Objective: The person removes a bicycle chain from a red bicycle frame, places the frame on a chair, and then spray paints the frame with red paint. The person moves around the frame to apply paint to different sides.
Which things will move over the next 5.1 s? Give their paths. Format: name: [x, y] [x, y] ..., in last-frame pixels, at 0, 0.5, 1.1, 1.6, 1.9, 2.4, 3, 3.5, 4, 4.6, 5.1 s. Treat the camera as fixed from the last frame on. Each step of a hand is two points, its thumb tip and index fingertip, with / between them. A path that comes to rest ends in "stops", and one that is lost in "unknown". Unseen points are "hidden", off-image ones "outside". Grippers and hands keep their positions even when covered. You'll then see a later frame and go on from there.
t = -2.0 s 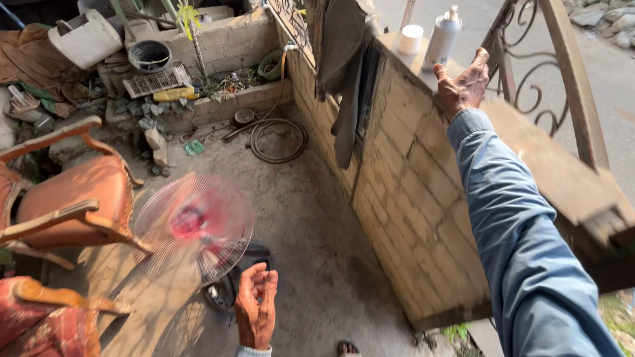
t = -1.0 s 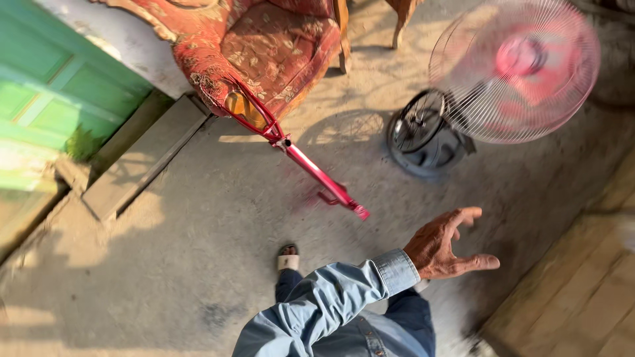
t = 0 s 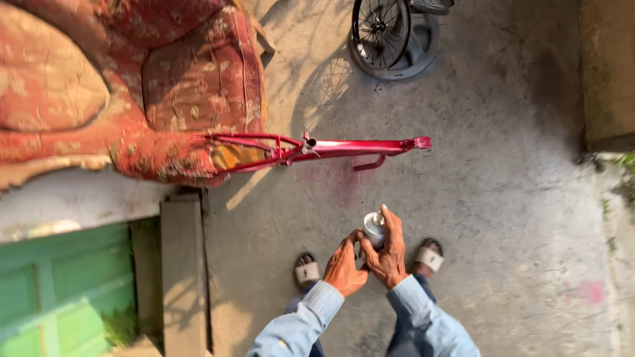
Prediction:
silver-white spray paint can: [375, 229] [358, 191] [365, 171] [375, 168] [340, 172] [332, 165] [340, 157] [389, 158] [334, 157] [341, 161] [410, 162]
left hand: [371, 263]/[357, 228] [341, 215]/[330, 195] [305, 216]/[300, 200] [306, 222]/[302, 209] [304, 224]/[300, 212] [304, 226]/[300, 217] [308, 227]/[305, 218] [312, 233]/[310, 224] [311, 232]/[309, 225] [313, 233]/[311, 227] [317, 234]/[315, 226]
right hand: [364, 235]/[382, 206] [342, 192]/[366, 175] [353, 169]/[373, 159] [361, 166]/[382, 156] [324, 176]/[343, 162] [318, 173]/[337, 157] [327, 167]/[342, 150] [378, 160]/[399, 145] [320, 169]/[337, 149] [324, 174]/[341, 156] [398, 159]/[419, 145]

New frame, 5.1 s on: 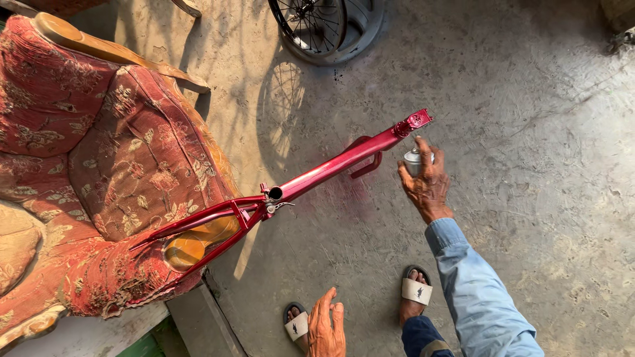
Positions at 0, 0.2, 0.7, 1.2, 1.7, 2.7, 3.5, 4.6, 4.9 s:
silver-white spray paint can: [415, 162] [423, 158] [335, 225] [277, 243] [265, 256] [247, 277] [256, 256] [189, 295] [205, 286]
left hand: [339, 299]/[333, 284] [340, 298]/[333, 284] [315, 314]/[310, 300] [270, 347]/[270, 332] [270, 350]/[270, 335] outside/[258, 343] outside/[252, 349] outside outside
right hand: [397, 160]/[416, 132] [406, 155]/[427, 127] [321, 227]/[338, 203] [263, 243]/[277, 221] [252, 254]/[264, 231] [233, 270]/[252, 246] [242, 246]/[258, 225] [173, 293]/[187, 265] [191, 285]/[199, 260]

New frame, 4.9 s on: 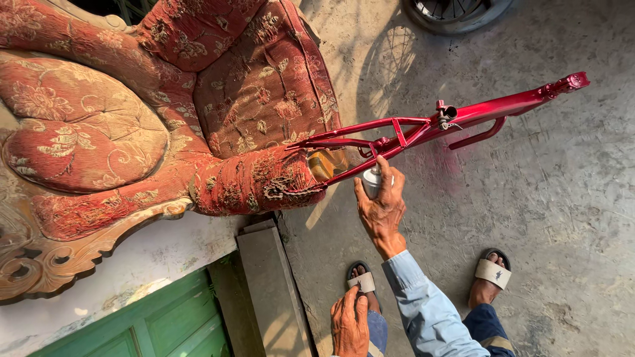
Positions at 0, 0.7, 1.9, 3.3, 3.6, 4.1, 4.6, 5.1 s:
silver-white spray paint can: [372, 183] [361, 181] [367, 187] [362, 212] [349, 243] [411, 197] [432, 188] [381, 199]
left hand: [364, 290]/[357, 278] [365, 289]/[362, 280] [365, 291]/[361, 279] [365, 297]/[363, 288] [371, 303]/[367, 293] [391, 301]/[385, 290] [399, 302]/[392, 293] [381, 307]/[374, 303]
right hand: [354, 182]/[376, 156] [345, 182]/[367, 155] [350, 186]/[372, 161] [346, 216]/[364, 189] [335, 252]/[343, 221] [394, 196]/[414, 173] [413, 187]/[443, 162] [365, 199]/[386, 174]

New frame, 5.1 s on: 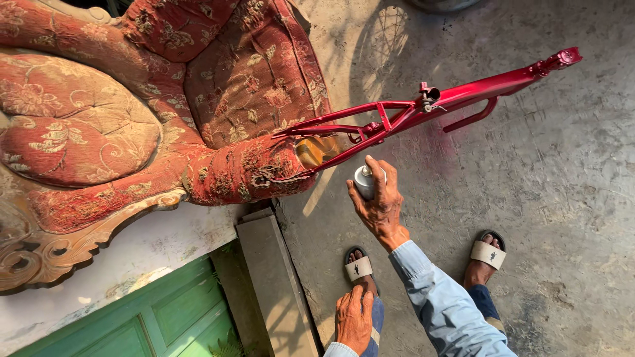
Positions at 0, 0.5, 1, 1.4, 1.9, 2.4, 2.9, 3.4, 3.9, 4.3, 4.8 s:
silver-white spray paint can: [365, 181] [326, 177] [320, 192] [369, 238] [477, 204] [522, 123] [438, 150] [428, 143] [420, 147] [531, 121] [513, 121]
left hand: [370, 288]/[365, 284] [353, 289]/[349, 278] [357, 289]/[354, 280] [373, 288]/[370, 282] [406, 276]/[398, 268] [416, 241]/[406, 234] [415, 248]/[406, 242] [403, 254]/[394, 250] [409, 252]/[399, 250] [415, 251]/[406, 248] [417, 252]/[407, 248]
right hand: [351, 183]/[370, 157] [312, 182]/[329, 153] [309, 201]/[320, 170] [353, 248]/[363, 219] [456, 202]/[486, 179] [501, 117]/[541, 97] [425, 153]/[442, 129] [418, 146]/[435, 124] [408, 152]/[424, 131] [512, 113]/[550, 97] [494, 117]/[527, 100]

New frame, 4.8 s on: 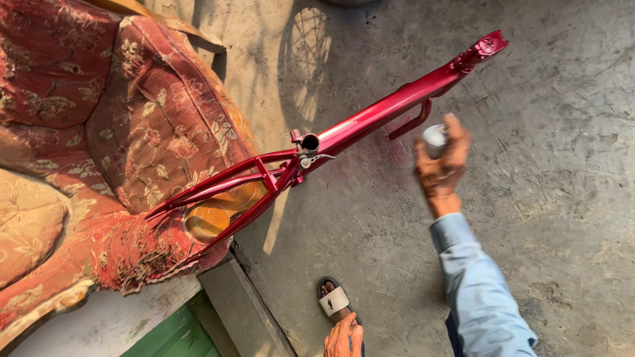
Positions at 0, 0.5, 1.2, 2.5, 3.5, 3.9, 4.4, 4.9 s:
silver-white spray paint can: [436, 141] [321, 209] [302, 218] [283, 253] outside outside outside outside
left hand: [362, 311]/[356, 302] [349, 321]/[343, 311] [335, 338]/[331, 324] outside/[322, 346] outside outside unknown
right hand: [414, 136]/[443, 114] [307, 214]/[314, 191] [287, 220]/[295, 194] [271, 253]/[272, 230] outside/[431, 342] [551, 351]/outside outside outside

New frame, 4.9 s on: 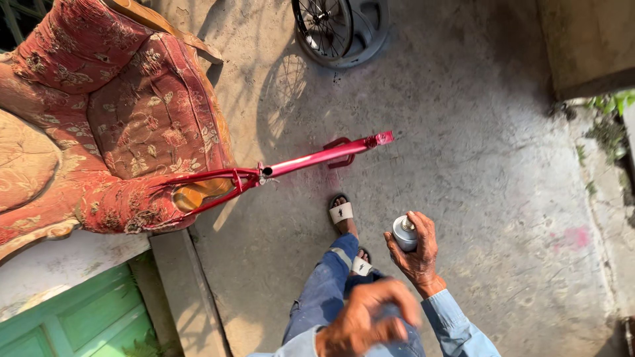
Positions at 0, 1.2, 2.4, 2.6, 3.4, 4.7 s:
silver-white spray paint can: [406, 232] [391, 158] [347, 170] [341, 176] [345, 171] [338, 173]
left hand: [407, 339]/[405, 327] [393, 244]/[380, 251] [369, 241]/[357, 251] [370, 242]/[358, 253] [367, 245]/[357, 255] [374, 248]/[361, 259]
right hand: [383, 227]/[409, 204] [374, 157]/[389, 134] [335, 168]/[346, 147] [329, 177]/[337, 155] [335, 174]/[341, 151] [324, 177]/[331, 150]

